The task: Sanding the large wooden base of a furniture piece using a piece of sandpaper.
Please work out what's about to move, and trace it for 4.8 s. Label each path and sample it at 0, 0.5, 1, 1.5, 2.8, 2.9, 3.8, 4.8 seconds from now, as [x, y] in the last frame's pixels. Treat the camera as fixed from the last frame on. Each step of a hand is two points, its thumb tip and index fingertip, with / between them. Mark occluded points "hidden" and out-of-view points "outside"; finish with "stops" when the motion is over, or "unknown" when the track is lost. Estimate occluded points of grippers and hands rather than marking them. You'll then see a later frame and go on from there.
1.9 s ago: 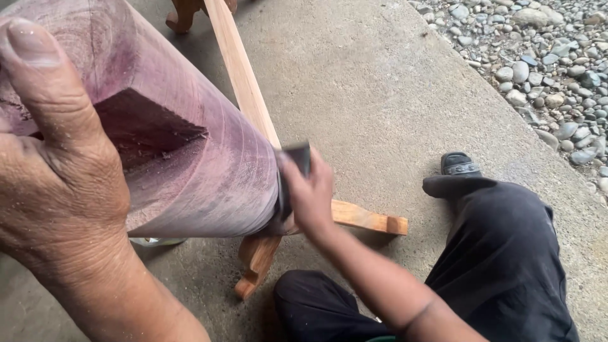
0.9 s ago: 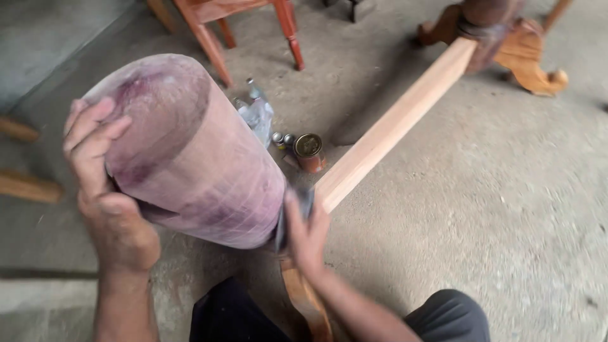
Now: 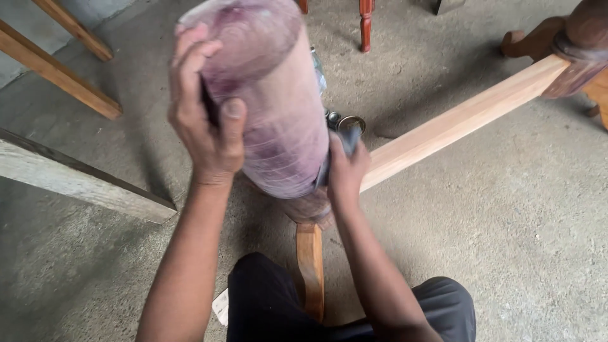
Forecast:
folded dark gray sandpaper: [344, 146] [308, 208] [335, 173] [335, 180] [345, 185] [341, 159] [342, 144] [349, 166]
left hand: [232, 101]/[216, 44] [237, 117]/[213, 67] [216, 120]/[205, 60] [234, 113]/[217, 59] [279, 183]/[217, 157] [280, 196]/[224, 166] [278, 199]/[226, 170] [261, 185]/[223, 147]
right hand: [331, 134]/[334, 131] [310, 197]/[310, 193] [330, 167]/[330, 165] [333, 164]/[334, 162] [342, 174]/[337, 169] [340, 150]/[336, 146] [336, 144]/[333, 142] [346, 158]/[341, 160]

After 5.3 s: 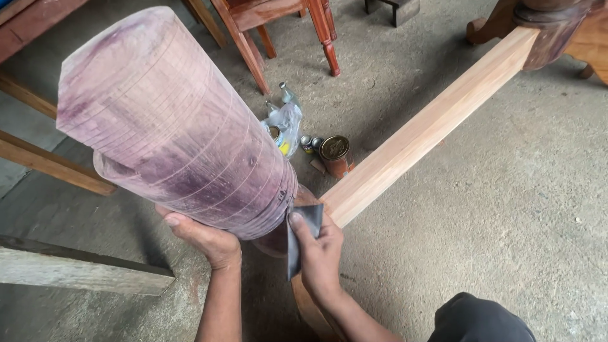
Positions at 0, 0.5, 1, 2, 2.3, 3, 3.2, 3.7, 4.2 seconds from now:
folded dark gray sandpaper: [303, 230] [302, 173] [290, 145] [291, 197] [282, 178] [271, 242] [224, 232] [234, 235] [183, 255]
left hand: [171, 221]/[154, 183] [166, 220]/[154, 180] [165, 218]/[150, 184] [193, 235]/[133, 232] [186, 192]/[100, 180] [245, 247]/[187, 225] [255, 243]/[195, 220] [254, 241]/[196, 222] [261, 240]/[191, 227]
right hand: [301, 209]/[296, 208] [292, 165]/[291, 163] [284, 150]/[282, 146] [291, 179]/[291, 180] [277, 155]/[280, 154] [268, 233]/[259, 225] [233, 244]/[232, 233] [237, 231]/[241, 234] [191, 258]/[180, 258]

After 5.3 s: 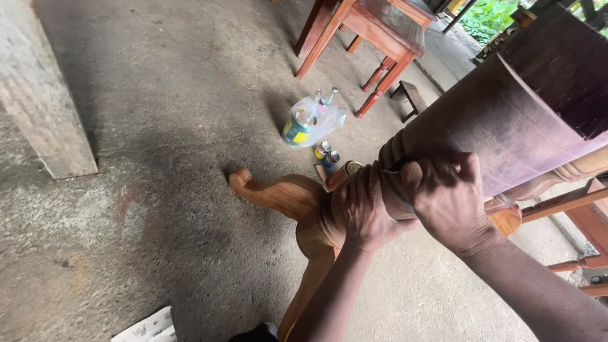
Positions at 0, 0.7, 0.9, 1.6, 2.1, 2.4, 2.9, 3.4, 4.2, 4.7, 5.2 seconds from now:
folded dark gray sandpaper: [396, 175] [400, 172] [462, 231] [397, 190] [411, 194] [372, 143] [382, 166] [462, 234] [389, 175] [405, 194] [443, 235]
left hand: [420, 218]/[376, 165] [426, 221]/[380, 166] [427, 219]/[378, 163] [425, 218]/[379, 168] [427, 219]/[380, 166] [425, 222]/[381, 168] [423, 222]/[379, 167] [423, 225]/[382, 168] [419, 230]/[384, 174] [419, 230]/[383, 174] [420, 225]/[382, 172]
right hand: [416, 174]/[410, 160] [427, 186]/[430, 193] [464, 226]/[473, 230] [426, 197]/[423, 191] [425, 196]/[420, 192] [388, 166]/[389, 161] [412, 179]/[397, 162] [461, 231]/[470, 242] [415, 195]/[403, 182] [416, 199]/[407, 181] [452, 231]/[453, 229]

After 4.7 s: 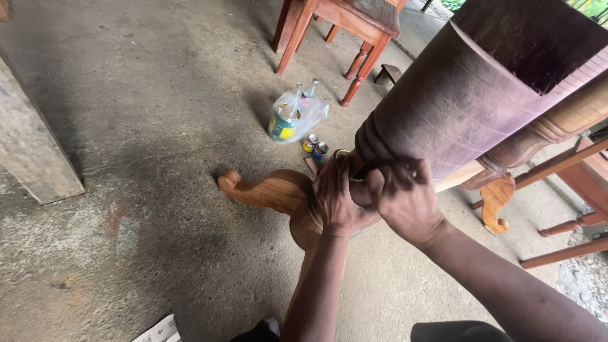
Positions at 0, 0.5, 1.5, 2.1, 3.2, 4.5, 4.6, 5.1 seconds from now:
folded dark gray sandpaper: [365, 172] [409, 206] [471, 150] [468, 179] [465, 144] [444, 194] [427, 196] [398, 164]
left hand: [390, 205]/[346, 155] [388, 200]/[343, 153] [416, 176]/[374, 151] [403, 160]/[363, 155] [436, 171]/[396, 159] [419, 182]/[376, 173] [419, 184]/[370, 170] [410, 190]/[357, 177]
right hand: [376, 175]/[365, 159] [416, 202]/[416, 199] [471, 158]/[476, 151] [470, 167]/[479, 167] [475, 117]/[481, 115] [446, 181]/[455, 180] [440, 179]/[447, 178] [414, 170]/[412, 172]

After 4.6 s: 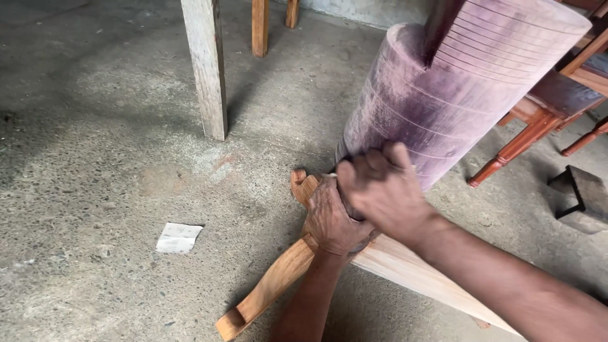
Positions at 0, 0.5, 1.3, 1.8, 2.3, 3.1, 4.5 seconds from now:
folded dark gray sandpaper: [340, 181] [341, 149] [364, 192] [328, 172] [342, 180] [361, 206] [434, 176]
left hand: [389, 217]/[347, 174] [385, 226]/[334, 175] [384, 200]/[341, 169] [377, 208]/[338, 175] [369, 208]/[325, 168] [369, 201]/[323, 157] [387, 198]/[335, 146]
right hand: [368, 178]/[368, 174] [360, 169]/[351, 164] [372, 189]/[369, 192] [357, 179]/[354, 178] [353, 187]/[352, 180] [374, 199]/[374, 204] [438, 163]/[438, 161]

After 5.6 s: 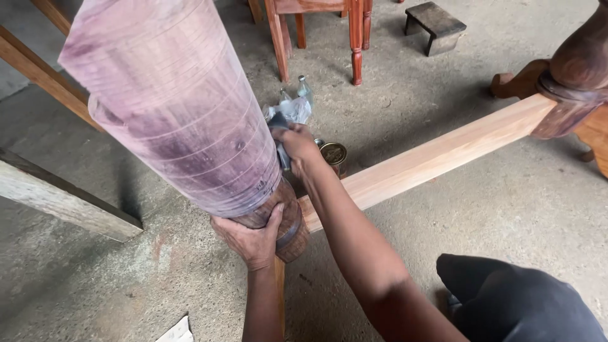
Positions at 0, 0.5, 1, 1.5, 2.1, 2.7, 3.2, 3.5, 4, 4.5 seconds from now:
folded dark gray sandpaper: [279, 131] [292, 159] [286, 143] [299, 167] [301, 162] [279, 225] [273, 192] [269, 203] [267, 211] [292, 191]
left hand: [281, 206]/[209, 207] [279, 205]/[213, 211] [277, 200]/[210, 209] [278, 202]/[213, 209] [270, 199]/[217, 207] [262, 207]/[220, 208] [268, 196]/[197, 194] [269, 199]/[211, 198] [276, 209]/[208, 207] [290, 222]/[226, 221]
right hand: [276, 135]/[276, 129] [289, 150]/[288, 153] [279, 148]/[277, 147] [287, 155]/[290, 159] [292, 155]/[291, 158] [283, 214]/[291, 209] [268, 183]/[278, 182] [270, 199]/[279, 196] [262, 212]/[281, 204] [288, 176]/[303, 179]

